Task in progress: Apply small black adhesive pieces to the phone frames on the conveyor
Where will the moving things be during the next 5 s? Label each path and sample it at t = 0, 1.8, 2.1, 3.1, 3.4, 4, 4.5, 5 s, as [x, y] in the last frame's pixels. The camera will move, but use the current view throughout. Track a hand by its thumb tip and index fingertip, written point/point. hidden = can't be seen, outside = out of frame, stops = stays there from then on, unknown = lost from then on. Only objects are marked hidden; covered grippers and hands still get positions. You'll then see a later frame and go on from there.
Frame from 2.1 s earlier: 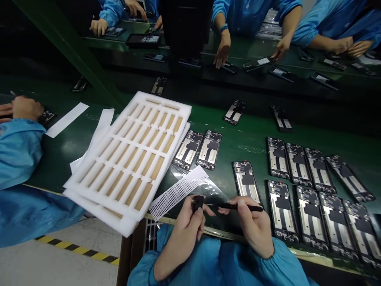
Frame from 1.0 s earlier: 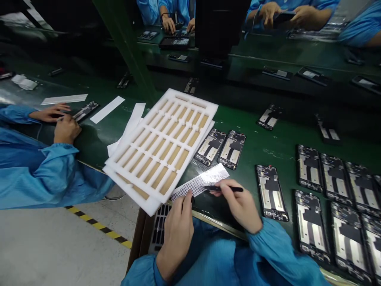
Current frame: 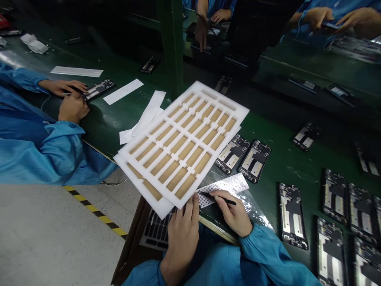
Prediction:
black tweezers: [219, 198] hidden hidden hidden hidden hidden [295, 228] [259, 225]
black and silver phone frame: [292, 214] [292, 214] [292, 214] [286, 201] [303, 179] [341, 132] stops
black and silver phone frame: [331, 253] [331, 253] [331, 253] [331, 253] [314, 229] [291, 197] [285, 221] [285, 224]
small black plastic module: hidden [306, 234] [299, 231] [277, 222] hidden hidden hidden hidden
left hand: [185, 214]/[196, 195] [286, 235]/[305, 233] [285, 235]/[305, 236] [259, 205]/[271, 195] unknown

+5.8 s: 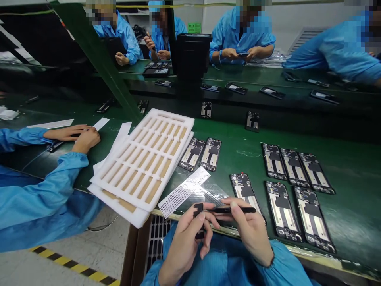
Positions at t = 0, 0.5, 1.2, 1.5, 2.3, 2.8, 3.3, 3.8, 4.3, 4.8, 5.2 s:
black tweezers: [231, 210] [233, 208] [223, 192] [222, 193] [228, 201] [228, 203] [218, 178] [183, 192] [180, 192] [177, 189] [174, 181]
small black plastic module: [199, 220] [201, 219] hidden hidden [203, 212] [204, 212] [172, 209] hidden hidden hidden hidden
left hand: [205, 211]/[211, 206] [206, 207]/[215, 204] [190, 215]/[203, 196] [189, 217]/[203, 197] [206, 206]/[212, 203] [207, 205]/[214, 202] [178, 209]/[179, 199] [163, 223]/[170, 203] stops
right hand: [230, 204]/[219, 203] [230, 204]/[219, 203] [220, 188]/[215, 193] [219, 189]/[214, 193] [226, 195]/[219, 201] [225, 198]/[218, 204] [213, 176]/[208, 182] [182, 190]/[178, 193] [178, 194]/[173, 196] [172, 190]/[170, 194] [164, 182]/[167, 188]

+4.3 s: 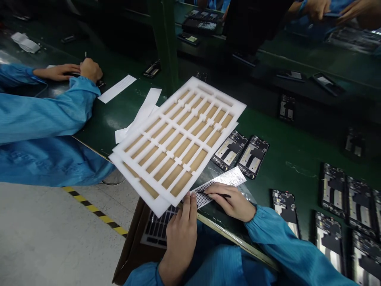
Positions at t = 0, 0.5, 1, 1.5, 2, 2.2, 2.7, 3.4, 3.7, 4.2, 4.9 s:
black tweezers: [214, 195] [211, 189] [208, 179] [307, 199] [317, 208] [312, 206] outside outside [339, 212] [310, 203] [375, 247]
white strip of black adhesive dots: [217, 185] [215, 188] [210, 191] [222, 194] [232, 194] [228, 191] [217, 195] stops
small black plastic module: hidden hidden hidden [204, 205] [228, 201] [231, 198] [299, 247] [293, 251] [293, 245] stops
left hand: [183, 213]/[193, 197] [183, 214]/[193, 197] [184, 214]/[194, 196] [205, 213]/[200, 190] [220, 203]/[237, 186] [228, 200]/[232, 183] [291, 248]/[302, 241] [293, 251]/[301, 246] [291, 253]/[310, 249] stops
right hand: [212, 197]/[203, 195] [206, 190]/[200, 192] [199, 177]/[195, 182] [311, 192]/[290, 189] [317, 201]/[295, 205] [315, 200]/[293, 196] outside outside/[369, 260] [358, 207]/[316, 202] [317, 199]/[293, 196] [360, 241]/[379, 227]

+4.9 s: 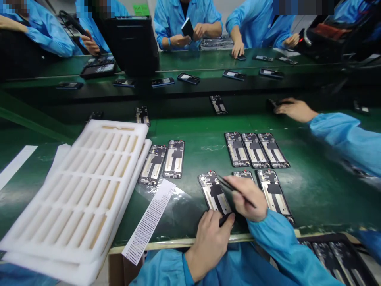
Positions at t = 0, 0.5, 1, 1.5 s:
left hand: [227, 226]/[234, 213] [227, 223]/[234, 212] [209, 215]/[218, 195] [216, 210]/[222, 185]
right hand: [234, 191]/[229, 177] [255, 247]/[237, 218] [240, 234]/[230, 213] [236, 223]/[238, 223]

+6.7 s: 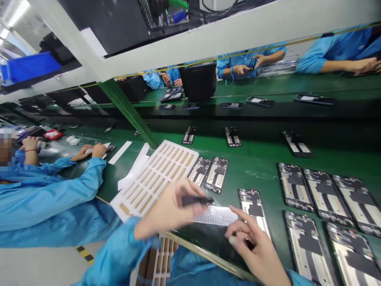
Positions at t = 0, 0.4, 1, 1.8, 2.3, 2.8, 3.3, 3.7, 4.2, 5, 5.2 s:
black tweezers: hidden hidden [225, 239] [233, 246] [234, 243] [242, 214] [235, 214] [235, 215] [233, 216] [216, 198] [216, 198]
white strip of black adhesive dots: [215, 215] [215, 215] [215, 215] [215, 215] [215, 215] [215, 215] [207, 217] [207, 218] [205, 216] stops
bunch of black plastic modules: [196, 200] hidden hidden [195, 244] [197, 238] [202, 229] hidden hidden hidden hidden hidden

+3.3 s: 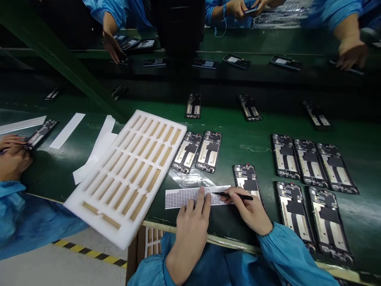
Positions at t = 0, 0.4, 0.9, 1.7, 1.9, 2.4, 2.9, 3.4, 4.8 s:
black tweezers: [233, 195] [233, 195] [232, 197] [210, 179] [210, 180] [220, 181] [238, 207] [255, 221] [195, 189]
bunch of black plastic modules: hidden hidden hidden hidden hidden [178, 198] [197, 211] [206, 218] hidden
left hand: [193, 217]/[208, 194] [195, 216]/[209, 194] [192, 216]/[207, 194] [174, 212]/[187, 184] [175, 211]/[188, 184] [184, 198]/[186, 190] [202, 214]/[208, 212] [207, 216]/[213, 219] [166, 216]/[179, 189]
right hand: [231, 193]/[224, 194] [230, 194]/[222, 195] [229, 197]/[217, 191] [206, 179]/[200, 180] [205, 179]/[200, 179] [214, 178]/[205, 183] [233, 201]/[222, 206] [254, 212]/[239, 213] [192, 190]/[184, 187]

